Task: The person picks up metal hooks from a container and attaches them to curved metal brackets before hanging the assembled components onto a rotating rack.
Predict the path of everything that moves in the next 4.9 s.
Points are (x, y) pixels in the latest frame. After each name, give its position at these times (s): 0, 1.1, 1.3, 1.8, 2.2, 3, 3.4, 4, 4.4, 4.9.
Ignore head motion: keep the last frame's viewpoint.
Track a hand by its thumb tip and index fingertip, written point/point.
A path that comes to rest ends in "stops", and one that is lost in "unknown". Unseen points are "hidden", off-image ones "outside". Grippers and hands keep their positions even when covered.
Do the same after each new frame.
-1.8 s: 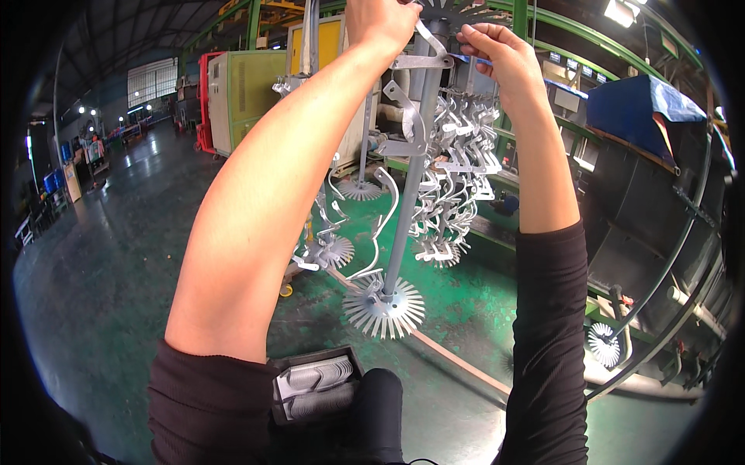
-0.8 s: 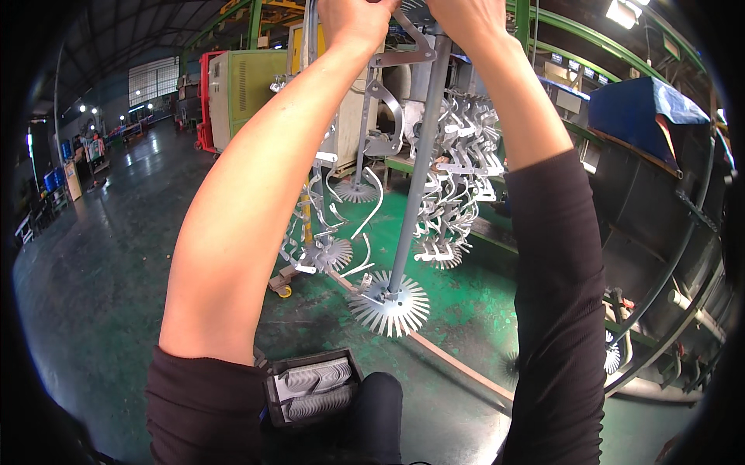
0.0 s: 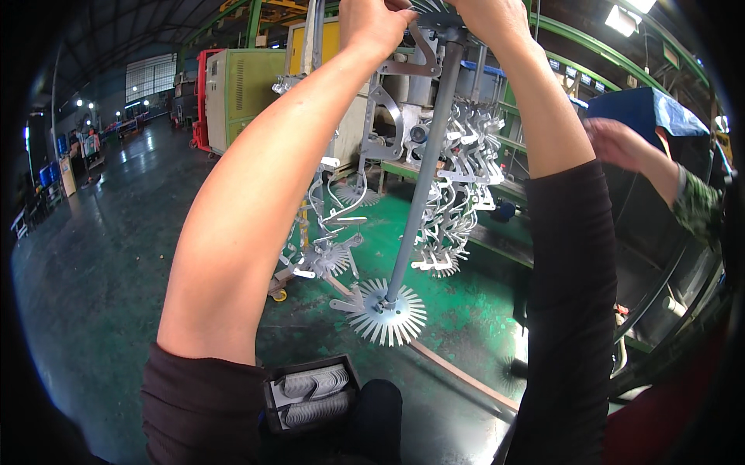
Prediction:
rack pole with spoked discs: (426, 174) hidden hidden (403, 251) stops
linked chain of metal brackets: (378, 142) (375, 203) (376, 212) (381, 263) stops
bunch of curved metal brackets: hidden hidden hidden hidden (308, 383) (322, 385) (321, 387) (324, 388) (320, 385) (302, 383)

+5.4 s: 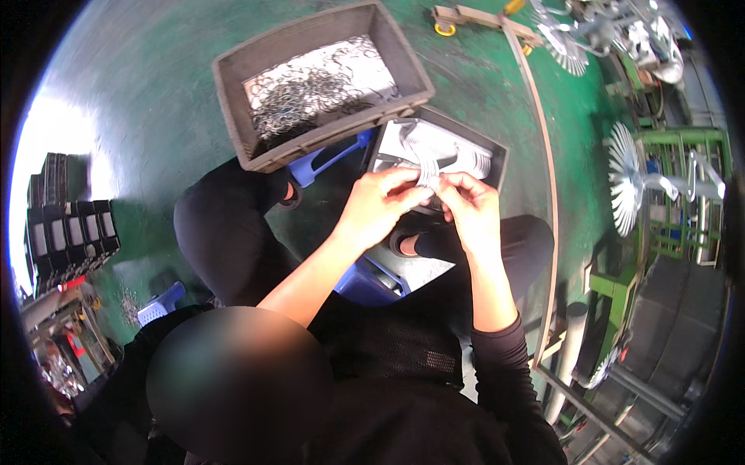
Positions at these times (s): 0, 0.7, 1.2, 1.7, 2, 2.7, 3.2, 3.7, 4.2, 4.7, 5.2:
bunch of curved metal brackets: (426, 165) (185, 92) (191, 99) (190, 99) (188, 104) (259, 118) (332, 181) (330, 199) (304, 175) (300, 174) (305, 170)
small wire hook: hidden hidden hidden hidden (346, 60) (353, 73) (348, 132) (395, 137) (377, 181) (370, 184) (371, 182)
left hand: (424, 196)/(426, 180) (177, 97)/(179, 81) (170, 107)/(175, 91) (169, 114)/(176, 97) (173, 116)/(182, 102) (259, 133)/(265, 114) (337, 210)/(337, 186) (309, 206)/(315, 184) (295, 180)/(304, 152) (290, 172)/(297, 153) (302, 181)/(301, 155)
right hand: (436, 184)/(434, 183) (372, 86)/(365, 81) (373, 85)/(367, 82) (325, 62)/(324, 57) (350, 59)/(353, 55) (358, 66)/(356, 69) (365, 137)/(360, 140) (407, 156)/(399, 156) (382, 198)/(388, 194) (374, 200)/(382, 196) (371, 197)/(381, 192)

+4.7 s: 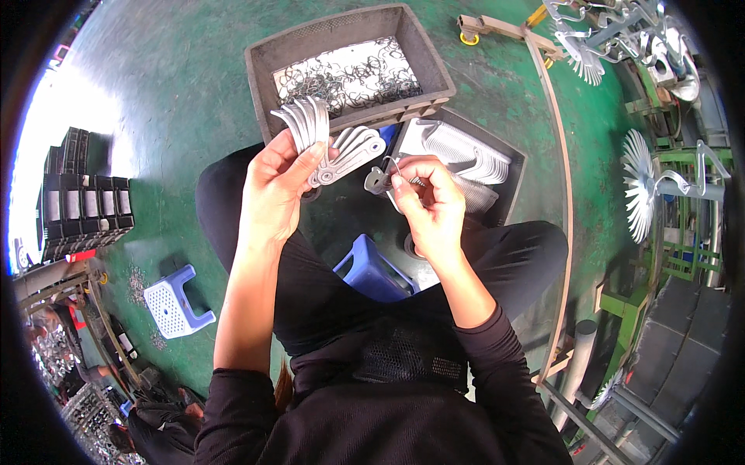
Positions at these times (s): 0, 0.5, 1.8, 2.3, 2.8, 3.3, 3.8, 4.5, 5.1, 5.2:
bunch of curved metal brackets: (326, 149) (332, 142) (337, 168) (342, 172) (343, 171) (344, 170) (344, 169) stops
left hand: (317, 146)/(325, 130) (328, 151)/(330, 128) (336, 195)/(335, 172) (338, 198)/(339, 173) (340, 198)/(341, 172) (341, 198)/(342, 172) (343, 197)/(342, 172) (339, 197)/(340, 171) stops
right hand: (395, 182)/(403, 178) (393, 179)/(403, 174) (388, 67)/(374, 72) (358, 70)/(361, 65) (377, 83)/(374, 80) (381, 85)/(378, 81) (388, 69)/(377, 62) (383, 63)/(374, 62) (372, 74)/(377, 71) (379, 72)/(383, 73)

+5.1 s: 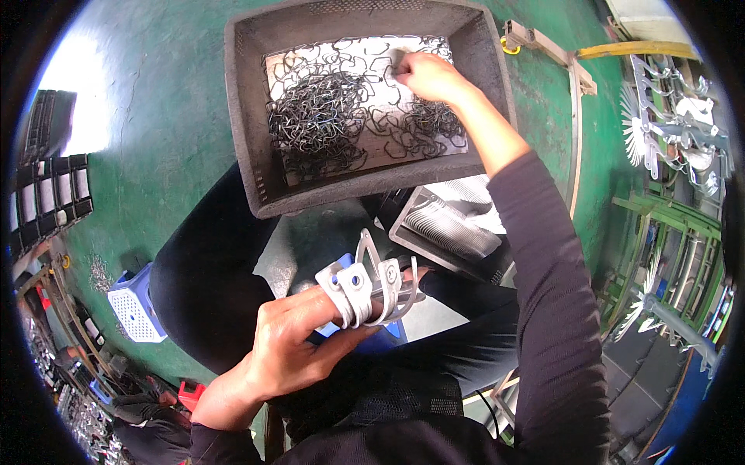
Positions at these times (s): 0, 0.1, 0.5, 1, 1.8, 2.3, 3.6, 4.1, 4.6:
bunch of curved metal brackets: (368, 288) (366, 287) (371, 286) (377, 295) (376, 295) (374, 295) (379, 302) (371, 307) (373, 311)
left hand: (365, 328)/(368, 303) (364, 325)/(367, 301) (369, 326)/(373, 301) (370, 336)/(376, 311) (370, 339)/(373, 309) (367, 338)/(373, 312) (368, 337)/(375, 313) (363, 343)/(370, 319) (363, 345)/(371, 320)
right hand: (398, 79)/(404, 75) (409, 82)/(414, 82) (393, 60)/(395, 56) (427, 73)/(412, 65) (402, 81)/(401, 71) (414, 98)/(411, 92) (416, 78)/(413, 69) (418, 96)/(408, 67) (430, 105)/(423, 93)

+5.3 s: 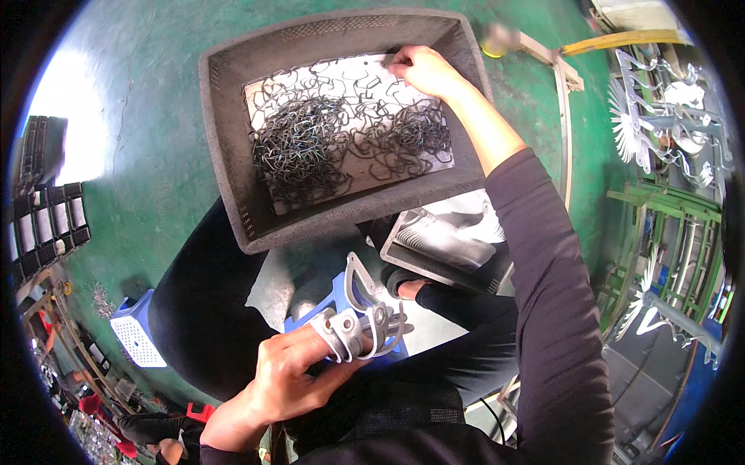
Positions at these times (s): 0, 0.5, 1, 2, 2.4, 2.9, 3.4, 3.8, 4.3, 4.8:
bunch of curved metal brackets: (361, 329) (362, 312) (378, 308) (360, 321) (416, 376) (395, 358) (376, 339) (367, 347) (362, 338) (358, 317)
small wire hook: (388, 65) (446, 155) (459, 285) (465, 386) (446, 352) hidden hidden hidden hidden hidden
left hand: (357, 361)/(362, 339) (365, 344)/(366, 324) (374, 340)/(372, 319) (361, 342)/(362, 313) (420, 397)/(421, 367) (396, 384)/(398, 368) (364, 369)/(376, 352) (362, 373)/(370, 359) (356, 368)/(363, 354) (361, 352)/(360, 338)
right hand: (387, 71)/(392, 68) (458, 151)/(456, 124) (466, 295)/(475, 268) (468, 391)/(491, 387) (451, 357)/(469, 358) (482, 281)/(491, 273) (425, 104)/(415, 77) (406, 78)/(403, 73) (389, 91)/(397, 84) (413, 83)/(414, 83)

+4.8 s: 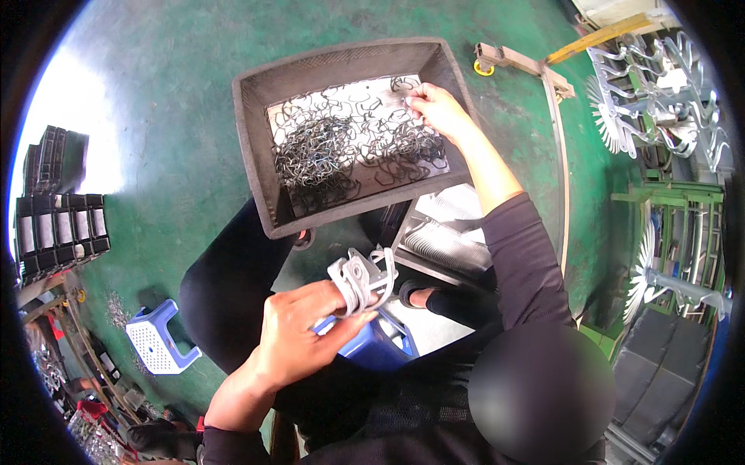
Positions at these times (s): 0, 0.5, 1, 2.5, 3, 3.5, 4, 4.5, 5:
bunch of curved metal brackets: (363, 281) (368, 279) (391, 303) (392, 350) (415, 317) (410, 304) (391, 315) (386, 312) (387, 308)
small wire hook: (406, 100) (434, 122) (445, 279) (428, 327) (428, 299) hidden hidden hidden hidden
left hand: (367, 314)/(365, 299) (372, 311)/(367, 293) (386, 330)/(386, 313) (402, 376)/(405, 346) (402, 346)/(410, 335) (401, 333)/(397, 328) (386, 336)/(401, 326) (375, 333)/(393, 317) (378, 330)/(395, 314)
right hand: (407, 102)/(409, 103) (439, 117)/(442, 104) (461, 274)/(466, 235) (437, 328)/(461, 332) (428, 302)/(453, 307) (435, 304)/(461, 298) (430, 147)/(420, 150) (414, 104)/(398, 98) (423, 100)/(403, 97)

